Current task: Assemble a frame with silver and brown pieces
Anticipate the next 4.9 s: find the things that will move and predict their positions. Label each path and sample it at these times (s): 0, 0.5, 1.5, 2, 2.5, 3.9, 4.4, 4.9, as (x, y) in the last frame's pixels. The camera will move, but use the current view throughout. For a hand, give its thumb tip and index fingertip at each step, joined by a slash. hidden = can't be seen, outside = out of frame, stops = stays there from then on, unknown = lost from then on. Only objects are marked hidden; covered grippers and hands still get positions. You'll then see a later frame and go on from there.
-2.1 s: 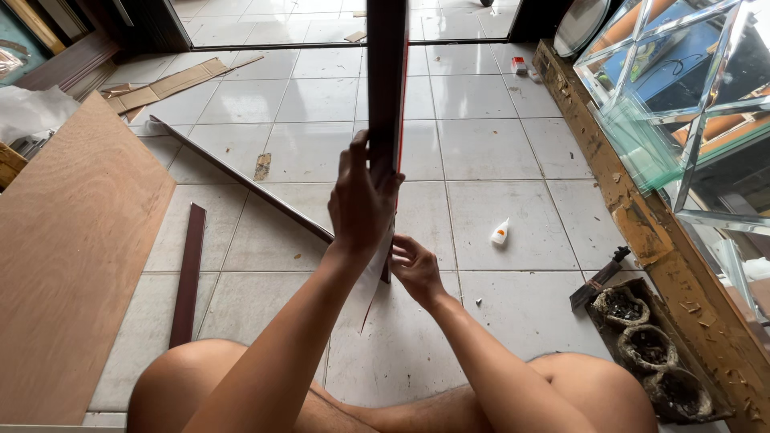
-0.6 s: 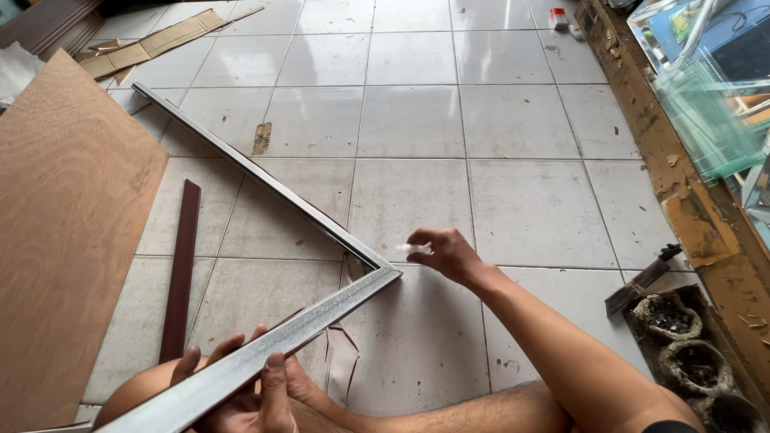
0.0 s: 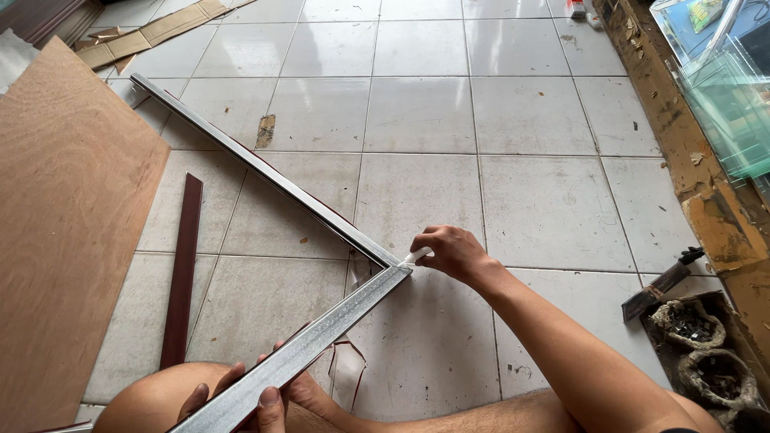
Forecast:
L-shaped brown and silver frame half: (398, 269) (397, 271) (398, 272) (396, 272) (396, 273) (375, 237) (371, 209) (368, 202)
small white glue bottle: (420, 254) (417, 255) (417, 257) (418, 257) (421, 258) (433, 235) (434, 215) (396, 195)
left hand: (259, 385)/(265, 356) (277, 358)/(268, 397) (258, 388)/(274, 358) (266, 385)/(278, 364) (273, 360)/(274, 397) (246, 319)/(204, 319) (250, 290)/(213, 293) (249, 300)/(214, 305)
right hand: (416, 262)/(417, 256) (417, 260)/(417, 256) (418, 260)/(418, 255) (421, 260)/(421, 255) (421, 262)/(424, 258) (427, 241)/(430, 233) (430, 224)/(431, 215) (402, 204)/(401, 198)

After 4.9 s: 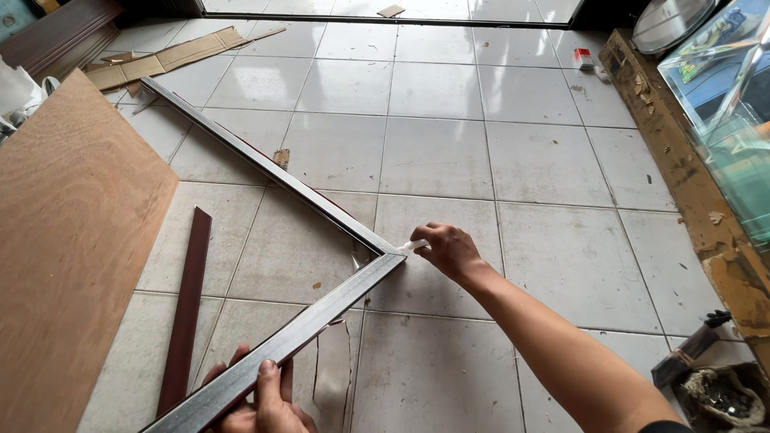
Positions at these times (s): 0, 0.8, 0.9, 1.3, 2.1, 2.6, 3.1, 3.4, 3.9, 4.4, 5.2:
L-shaped brown and silver frame half: (393, 256) (391, 256) (391, 255) (391, 257) (392, 257) (386, 274) (374, 263) (382, 269) (392, 279) (401, 278) (420, 272)
small white glue bottle: (417, 244) (409, 245) (408, 245) (408, 245) (418, 247) (492, 258) stops
left hand: (264, 364)/(225, 368) (267, 365)/(228, 367) (266, 364)/(228, 368) (267, 364)/(228, 368) (267, 364)/(229, 366) (291, 300)/(245, 285) (396, 173)/(336, 125) (295, 216)/(275, 222) (356, 244)/(345, 240) (365, 245)/(352, 240) (383, 241)/(375, 242)
right hand: (418, 249)/(417, 243) (409, 245)/(411, 245) (409, 246)/(410, 243) (409, 247)/(412, 243) (420, 251)/(422, 247) (486, 263)/(503, 233) (386, 253)/(381, 249) (411, 247)/(408, 245) (421, 230)/(418, 221) (429, 227)/(431, 225) (448, 251)/(444, 252)

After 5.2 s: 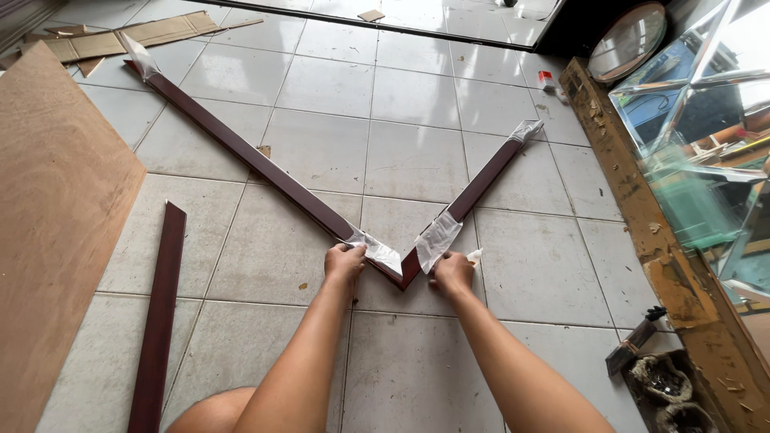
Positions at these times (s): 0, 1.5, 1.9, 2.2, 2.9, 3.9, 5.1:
long brown frame strip: (161, 313) (161, 313) (161, 313) (161, 313) (161, 313) (206, 271) (255, 219)
left hand: (369, 246)/(359, 246) (305, 310)/(365, 309) (319, 293)/(374, 288) (325, 275)/(374, 268) (220, 276)/(222, 294) (201, 253)/(213, 277) (381, 331)/(382, 323)
right hand: (433, 257)/(428, 257) (515, 343)/(488, 337) (457, 235)/(430, 247) (537, 130)/(541, 129) (271, 272)/(240, 289) (219, 267)/(216, 268) (409, 356)/(415, 334)

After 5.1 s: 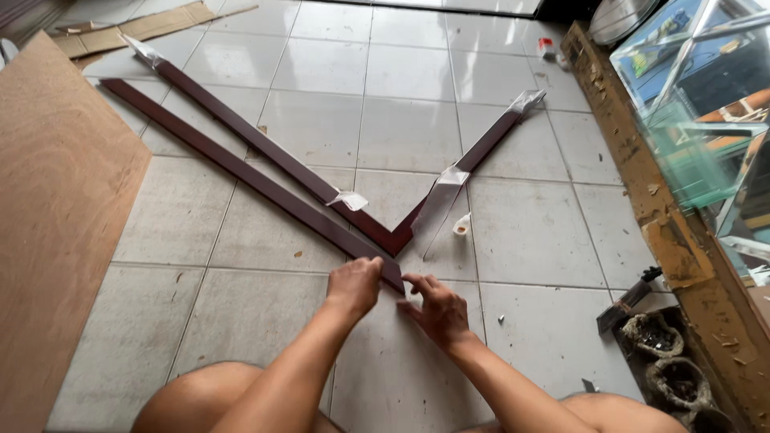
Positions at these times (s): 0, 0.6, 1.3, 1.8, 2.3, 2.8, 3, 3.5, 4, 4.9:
long brown frame strip: (250, 176) (259, 164) (249, 257) (249, 257) (249, 257) (249, 257) (249, 257) (249, 257) (249, 257) (263, 187)
triangular plywood scrap: hidden hidden hidden hidden hidden hidden hidden outside outside (417, 330)
left hand: (374, 282)/(375, 275) (383, 281)/(397, 261) outside outside (296, 382)/(295, 340) outside outside outside outside (386, 283)/(404, 273)
right hand: (399, 302)/(404, 282) (407, 290)/(412, 282) outside outside (364, 377)/(355, 356) outside outside outside outside (440, 350)/(411, 311)

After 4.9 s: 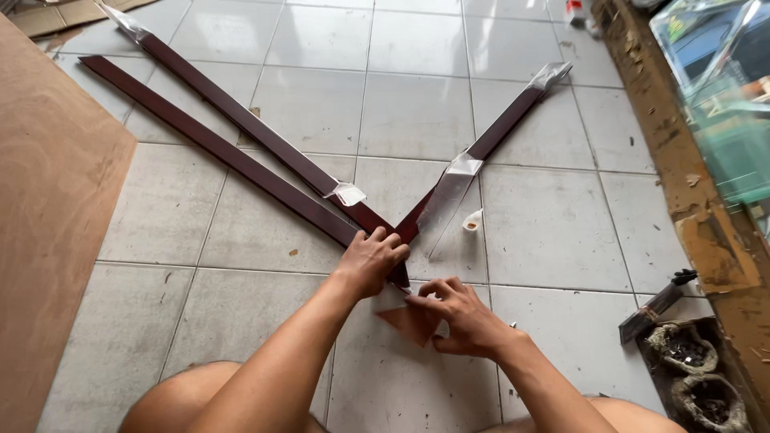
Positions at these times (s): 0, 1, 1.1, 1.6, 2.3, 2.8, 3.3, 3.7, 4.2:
long brown frame strip: (238, 162) (251, 162) (250, 160) (245, 159) (257, 169) stops
short brown and silver frame strip: outside outside outside outside outside outside outside (37, 380) (477, 116)
triangular plywood scrap: (410, 322) (415, 272) (415, 270) (413, 273) (408, 290) stops
left hand: (379, 268)/(399, 257) (392, 285)/(408, 267) (392, 285)/(411, 259) (393, 276)/(388, 274) (283, 178)/(273, 166) outside outside (57, 223)/(103, 224) (410, 214)/(405, 207)
right hand: (436, 342)/(405, 300) (423, 270)/(421, 265) (424, 269)/(422, 264) (427, 272)/(422, 266) (333, 275)/(332, 270) outside outside outside/(76, 266) (413, 190)/(433, 196)

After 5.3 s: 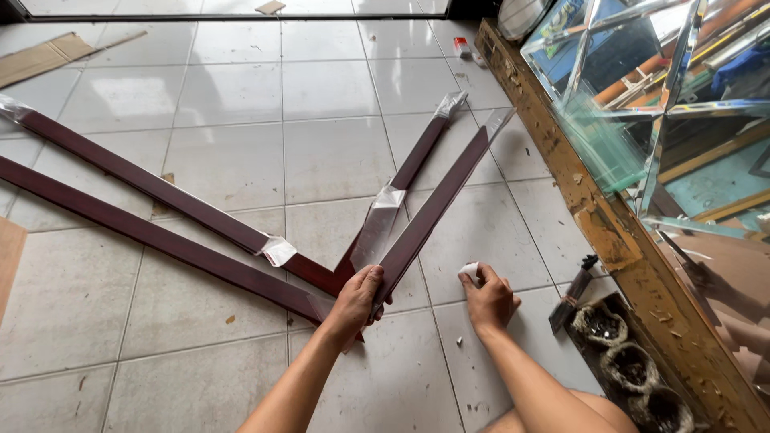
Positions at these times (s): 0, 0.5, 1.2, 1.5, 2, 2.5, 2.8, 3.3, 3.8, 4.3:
long brown frame strip: (150, 236) (150, 236) (150, 236) (150, 236) (150, 236) (150, 236) (150, 236) (150, 236) (166, 240) (166, 238)
left hand: (379, 267)/(392, 282) (389, 284)/(391, 287) (379, 287)/(386, 282) (367, 262)/(380, 282) (364, 260)/(387, 280) (363, 261)/(381, 279) (361, 260)/(381, 279) (361, 259)/(389, 281) (357, 341)/(347, 295) (360, 337)/(351, 303)
right hand: (462, 276)/(471, 270) (399, 311)/(392, 311) (396, 286)/(402, 278) (408, 282)/(424, 269) (370, 343)/(380, 317) (367, 334)/(377, 323) (376, 307)/(367, 322) (365, 333)/(378, 321) (379, 297)/(385, 306) (373, 296)/(382, 326)

